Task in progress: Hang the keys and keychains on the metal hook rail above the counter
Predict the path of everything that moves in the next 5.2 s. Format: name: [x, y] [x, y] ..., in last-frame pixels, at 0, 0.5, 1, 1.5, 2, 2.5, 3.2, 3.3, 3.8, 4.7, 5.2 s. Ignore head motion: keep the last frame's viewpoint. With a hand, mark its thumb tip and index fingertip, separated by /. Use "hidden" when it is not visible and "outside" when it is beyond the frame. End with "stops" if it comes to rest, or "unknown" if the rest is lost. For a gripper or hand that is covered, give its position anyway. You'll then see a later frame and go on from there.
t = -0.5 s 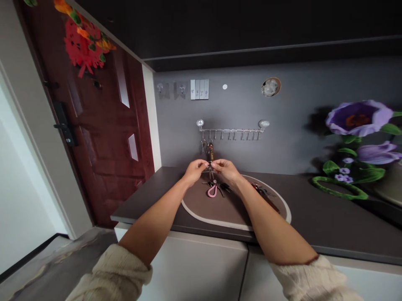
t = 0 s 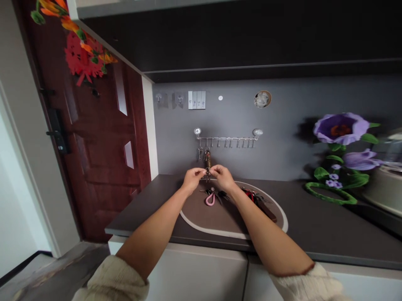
bunch of silver keys: [208, 177] [213, 157] [212, 154] stops
black-headed key: [207, 192] [207, 192] [207, 192] [207, 192] [207, 192] [207, 192] [207, 192] [207, 192] [207, 191] [205, 180] [209, 179]
left hand: [206, 171]/[207, 171] [205, 174]/[207, 176] [204, 173]/[205, 176] [203, 173]/[205, 176] [203, 173]/[205, 175] [205, 181]/[206, 182] [205, 192]/[207, 190] [205, 192]/[206, 190] [205, 191]/[203, 195] [202, 175]/[203, 176] [206, 174]/[206, 175]
right hand: [210, 170]/[210, 172] [216, 152]/[216, 152] [214, 148]/[214, 147] [214, 150]/[214, 150] [216, 152]/[215, 153] [214, 179]/[214, 180] [212, 185]/[211, 186] [211, 185]/[211, 187] [212, 185]/[211, 186] [208, 179]/[207, 178] [210, 174]/[211, 176]

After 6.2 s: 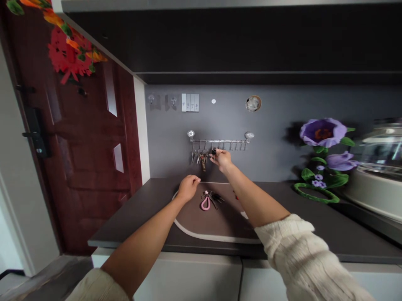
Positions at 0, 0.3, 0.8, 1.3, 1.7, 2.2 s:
left hand: [199, 179]/[200, 182] [199, 178]/[200, 182] [198, 178]/[200, 182] [199, 182]/[202, 183] [202, 187]/[205, 185] [204, 188]/[206, 187]
right hand: [217, 150]/[216, 150] [215, 150]/[214, 150] [215, 153]/[214, 153] [213, 164]/[213, 163] [212, 188]/[212, 189] [213, 195]/[213, 195]

